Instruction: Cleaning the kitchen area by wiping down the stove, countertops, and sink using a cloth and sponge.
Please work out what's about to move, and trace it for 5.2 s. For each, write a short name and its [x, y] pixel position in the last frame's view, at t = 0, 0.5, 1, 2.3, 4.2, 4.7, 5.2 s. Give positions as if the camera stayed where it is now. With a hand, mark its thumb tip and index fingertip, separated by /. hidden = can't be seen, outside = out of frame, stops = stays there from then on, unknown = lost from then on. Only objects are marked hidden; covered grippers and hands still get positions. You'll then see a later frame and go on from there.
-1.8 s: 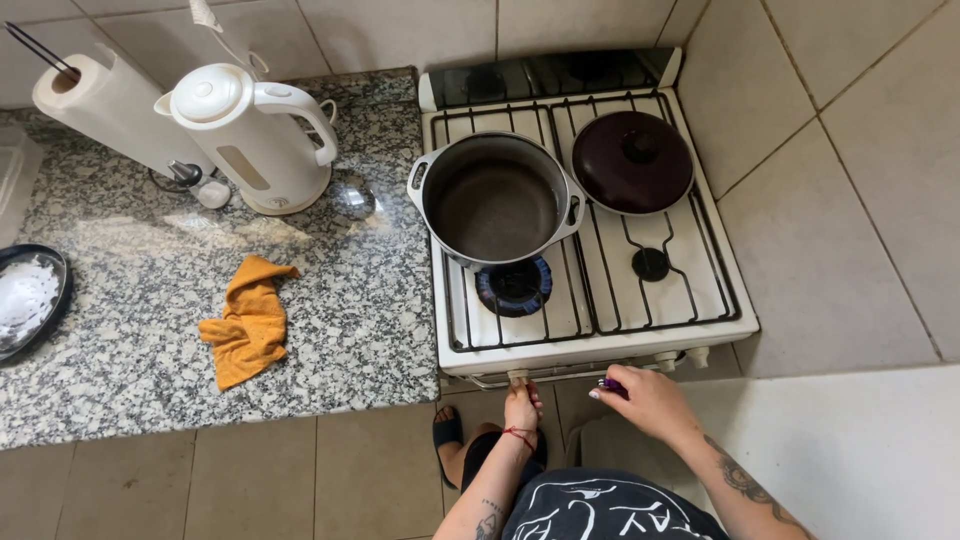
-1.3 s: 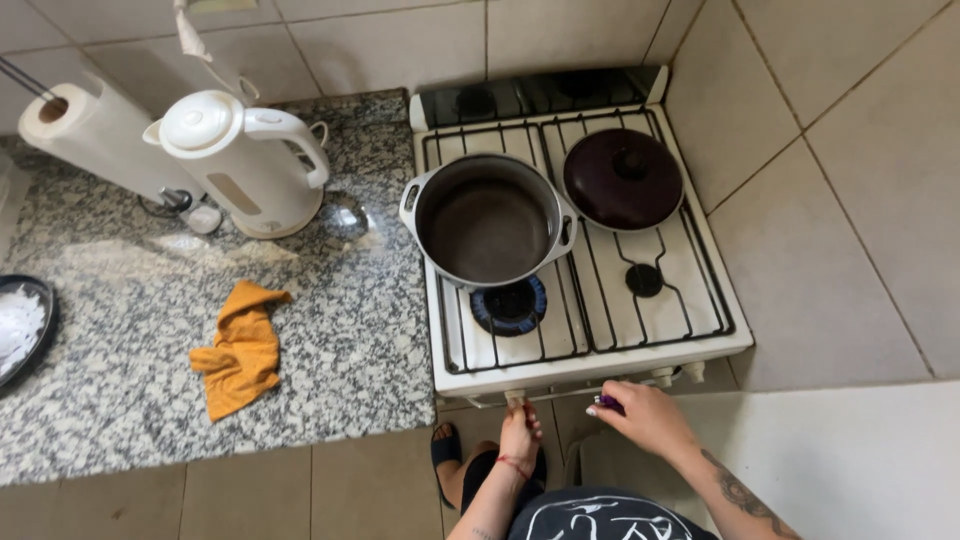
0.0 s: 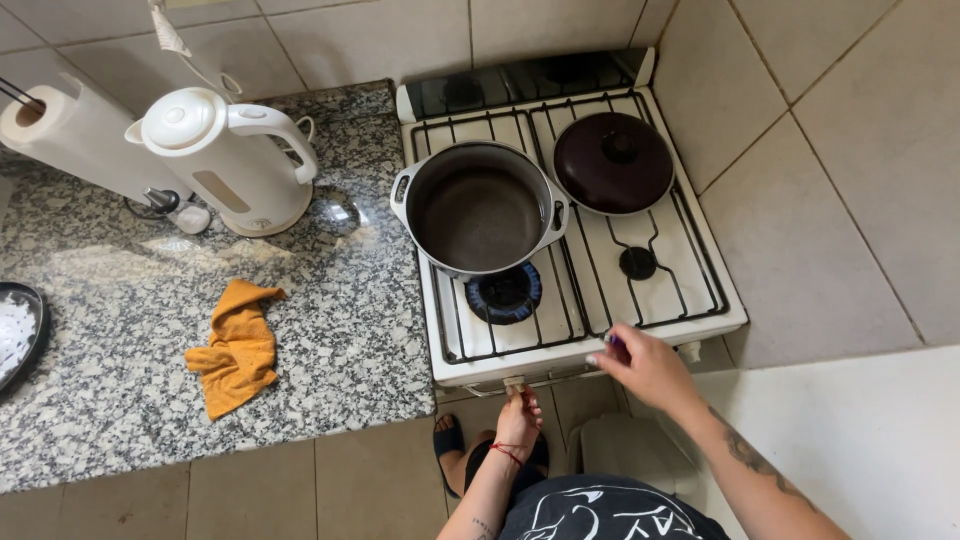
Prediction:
gray two-handled pot: [478, 210] [479, 206] [491, 227] [510, 278] stops
dark purple pot lid: [612, 162] [612, 162] [612, 162] [612, 162] [612, 132] [530, 256] [525, 250]
purple lighter: [618, 349] [600, 197] [600, 201] [472, 438] hidden hidden hidden
left hand: [510, 382]/[531, 390] [387, 216]/[363, 223] [388, 209]/[401, 219] [369, 466]/[361, 460] unknown
right hand: [594, 361]/[611, 357] [571, 212]/[584, 205] [575, 230]/[588, 209] [476, 446]/[463, 434] [610, 125]/[632, 104] [526, 255]/[535, 223] [448, 274]/[456, 250]

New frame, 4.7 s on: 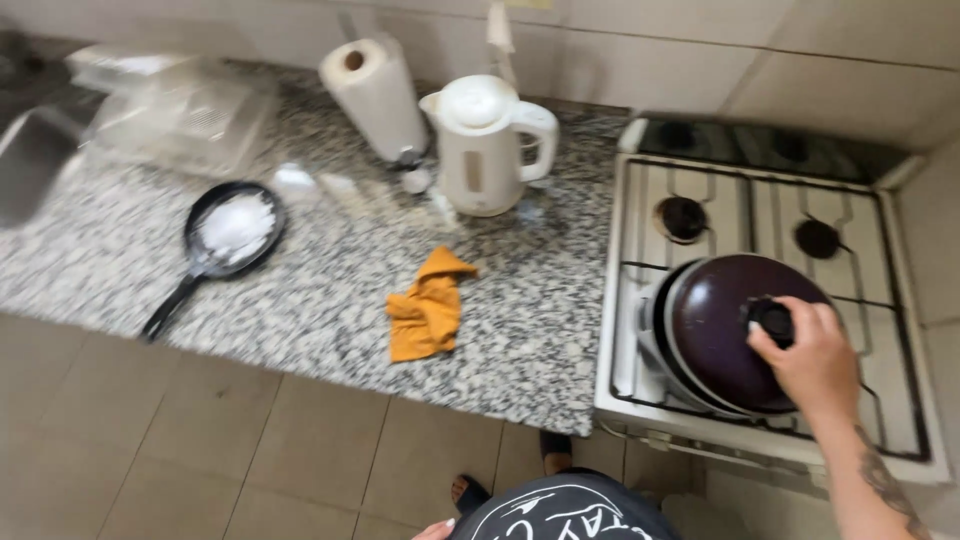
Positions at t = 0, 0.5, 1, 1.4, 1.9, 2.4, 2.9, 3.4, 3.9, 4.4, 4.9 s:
orange cloth: [427, 307] [427, 307] [417, 313] [438, 305] [340, 258] [363, 272] [445, 357] [448, 380] outside outside outside
worn black frying pan: [234, 228] [234, 228] [234, 228] [227, 223] [291, 243] [316, 295] [316, 272] [472, 473] [708, 520] outside outside
oven door: [727, 462] [727, 462] [727, 462] [727, 462] [727, 462] [727, 462] [727, 462] [727, 462] [727, 462] [679, 444] [684, 505]
right hand: [759, 331]/[778, 303] [665, 319]/[679, 299] [397, 308]/[416, 267] [378, 302]/[412, 265] [301, 237]/[317, 221] [298, 265]/[292, 232] [427, 349]/[441, 332] [519, 463]/[521, 433] outside outside outside

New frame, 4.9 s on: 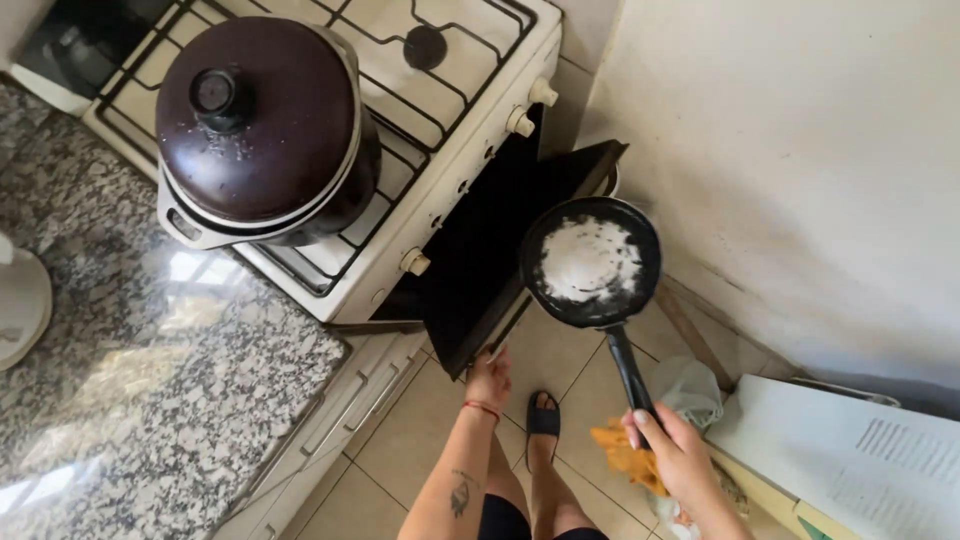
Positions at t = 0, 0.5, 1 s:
orange cloth: [630, 453] [509, 352] [476, 305]
worn black frying pan: [590, 261] [474, 217] [452, 225]
oven door: [518, 278] [548, 267] [540, 262]
left hand: [488, 348]/[496, 342] [509, 366]/[514, 365] [506, 371]/[525, 372]
right hand: [640, 410]/[625, 426] [506, 300]/[501, 316] [471, 251]/[464, 258]

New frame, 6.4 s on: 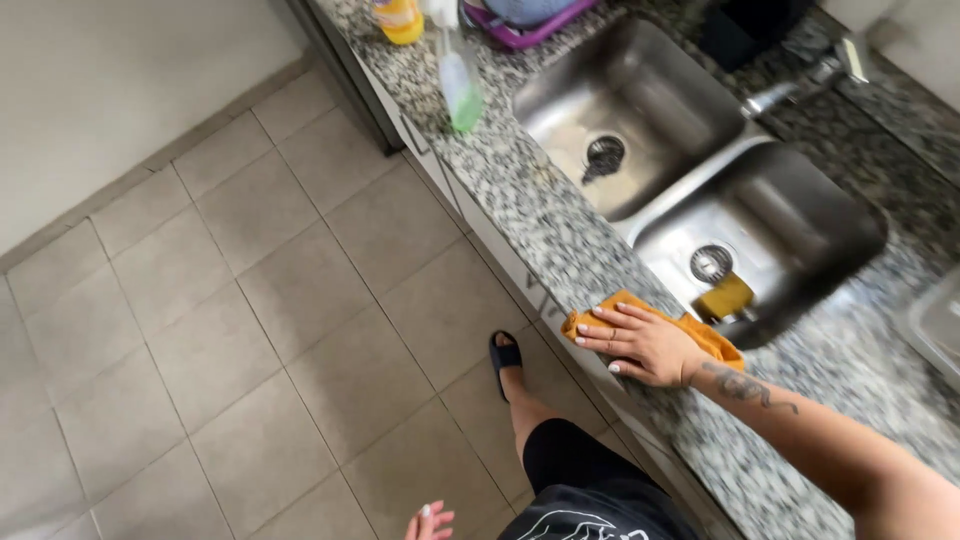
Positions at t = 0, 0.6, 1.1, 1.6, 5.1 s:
orange cloth: [655, 330] [517, 145] [458, 79] [425, 44] [486, 133]
clear spray bottle with green liquid: [458, 78] [439, 2] outside outside hidden
yellow bottle with blue cap: [398, 18] [398, 18] [398, 18] outside hidden
right hand: [611, 368]/[580, 341] [451, 166]/[427, 142] [402, 83]/[387, 59] [366, 35]/[353, 2] [483, 95]/[520, 94]

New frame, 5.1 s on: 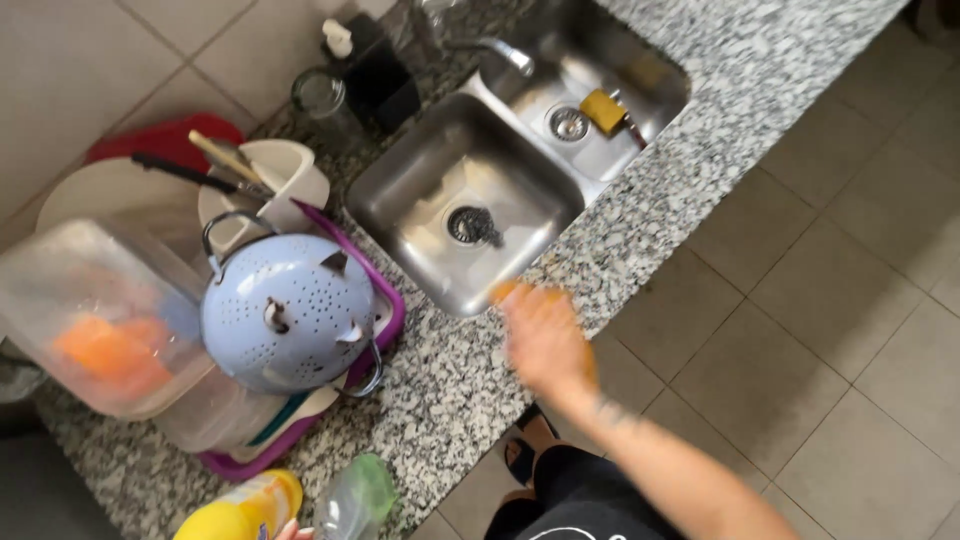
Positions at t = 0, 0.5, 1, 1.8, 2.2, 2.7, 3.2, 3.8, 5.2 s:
orange cloth: [543, 327] [629, 223] outside [828, 8] stops
dark-handled fork: [630, 126] [630, 126] [630, 126] [621, 103] [538, 103] [544, 121] [532, 119] [528, 137] [522, 146]
chrome faucet lever: hidden [446, 2] [446, 2] [423, 13] outside stops
right hand: [526, 328]/[523, 285] [648, 240]/[621, 222] outside [637, 108]/[639, 117] [563, 86]/[568, 105] [567, 97]/[573, 110] [552, 92]/[566, 112] [518, 126]/[518, 134] [600, 148]/[597, 139]

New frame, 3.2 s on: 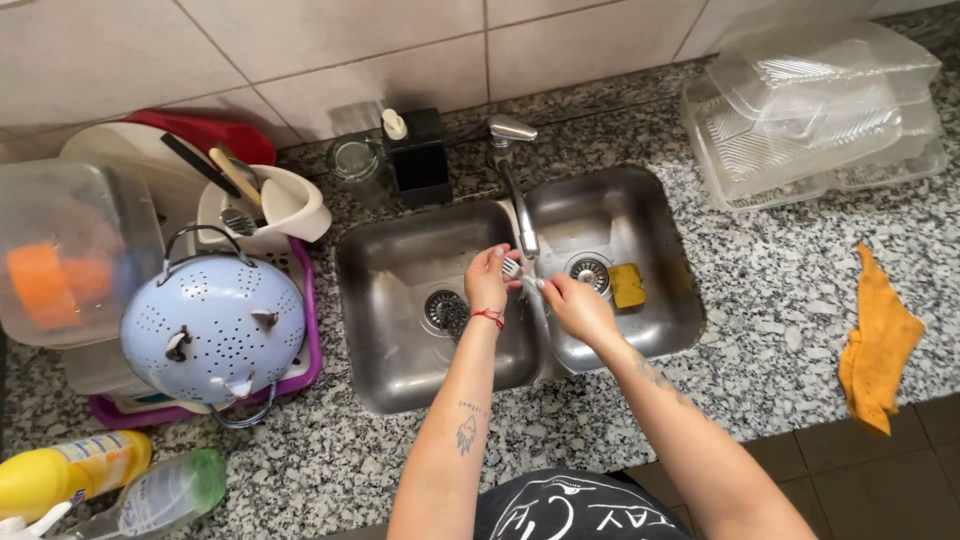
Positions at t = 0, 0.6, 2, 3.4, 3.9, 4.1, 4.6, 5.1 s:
dark-handled fork: [528, 279] [526, 282] [509, 292] [522, 265] [550, 279] [528, 285] [322, 274] [216, 213]
left hand: [499, 251]/[507, 247] [531, 269]/[527, 258] [516, 300]/[520, 290] [524, 247]/[531, 253] [526, 254]/[532, 259] [508, 267]/[507, 266] [280, 256]/[286, 256] [189, 189]/[179, 178]
right hand: [541, 283]/[550, 302] [521, 269]/[518, 274] [607, 311]/[612, 300] [525, 275]/[536, 283] [579, 284]/[581, 322] [543, 277]/[546, 289] [511, 239]/[506, 272] [566, 244]/[562, 272]

